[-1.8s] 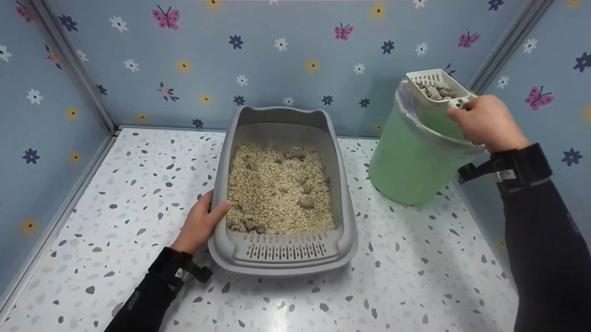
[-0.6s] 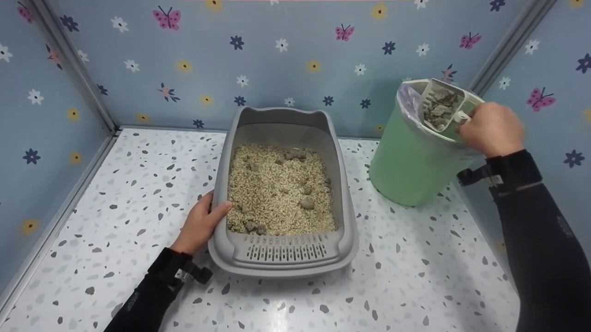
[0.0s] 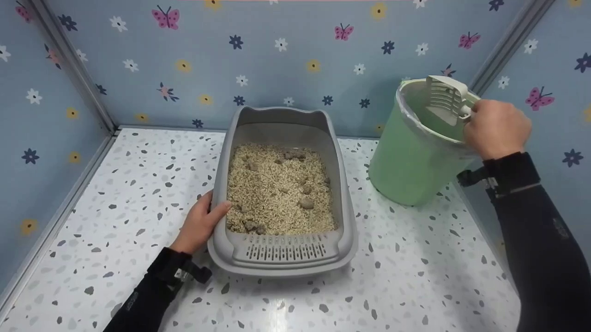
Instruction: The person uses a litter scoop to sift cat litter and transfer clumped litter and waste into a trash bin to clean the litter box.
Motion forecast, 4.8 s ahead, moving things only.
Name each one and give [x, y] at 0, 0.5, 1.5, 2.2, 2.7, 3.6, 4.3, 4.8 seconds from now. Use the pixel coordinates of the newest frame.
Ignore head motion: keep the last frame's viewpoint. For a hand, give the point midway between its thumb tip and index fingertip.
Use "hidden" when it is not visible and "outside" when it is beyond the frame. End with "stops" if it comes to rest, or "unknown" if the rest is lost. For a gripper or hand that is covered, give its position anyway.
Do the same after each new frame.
white slotted litter scoop: [448, 101] [432, 87] [321, 187] [326, 205] [318, 199] [310, 195] [294, 189] [284, 187]
right hand: [472, 124] [440, 114] [343, 180] [319, 174] [321, 168] [319, 168] [307, 171] [295, 178]

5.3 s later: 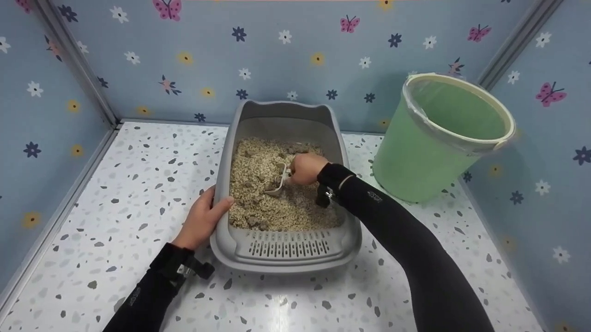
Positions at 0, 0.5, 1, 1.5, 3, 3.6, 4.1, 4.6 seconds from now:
white slotted litter scoop: [278, 181] [274, 179] [272, 176] [268, 174] [264, 173] [262, 172] [259, 167] [275, 163]
right hand: [288, 175] [285, 175] [282, 173] [274, 171] [274, 174] [270, 169] [279, 175] [292, 177]

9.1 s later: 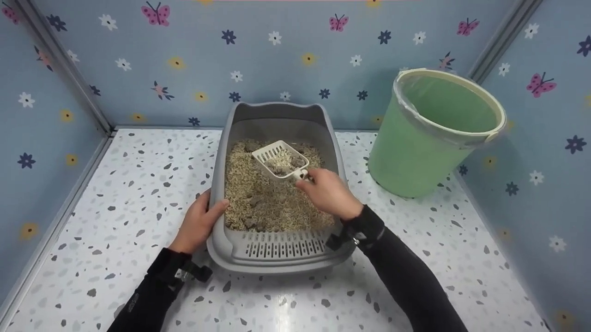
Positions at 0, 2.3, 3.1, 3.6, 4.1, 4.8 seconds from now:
white slotted litter scoop: hidden [300, 177] [299, 166] [306, 155] [312, 142] [375, 89]

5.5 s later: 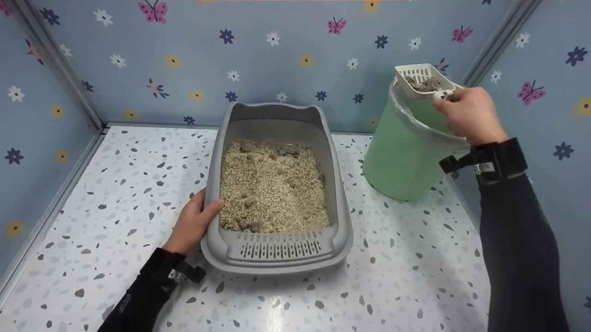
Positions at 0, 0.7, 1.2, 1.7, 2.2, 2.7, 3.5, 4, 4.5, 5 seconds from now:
white slotted litter scoop: [427, 82] [431, 92] [428, 99] [427, 98] [411, 85] [322, 116] [306, 149] [309, 155] [299, 148] [295, 144]
right hand: [426, 103] [433, 115] [442, 114] [444, 109] [427, 101] [343, 125] [312, 127] [307, 124] [304, 120] [299, 119]

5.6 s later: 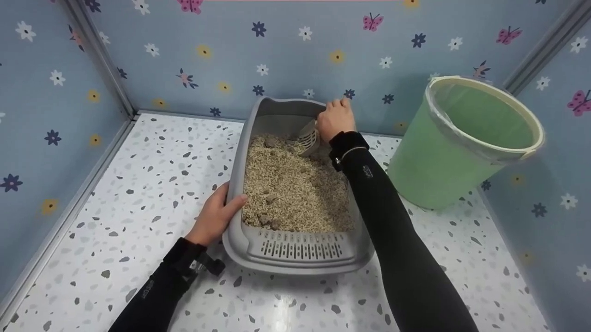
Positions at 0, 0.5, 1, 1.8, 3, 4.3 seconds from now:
white slotted litter scoop: [308, 138] [296, 139] [288, 141] [286, 138] stops
right hand: [316, 120] [304, 128] [296, 131] [294, 125] [292, 122] [290, 122]

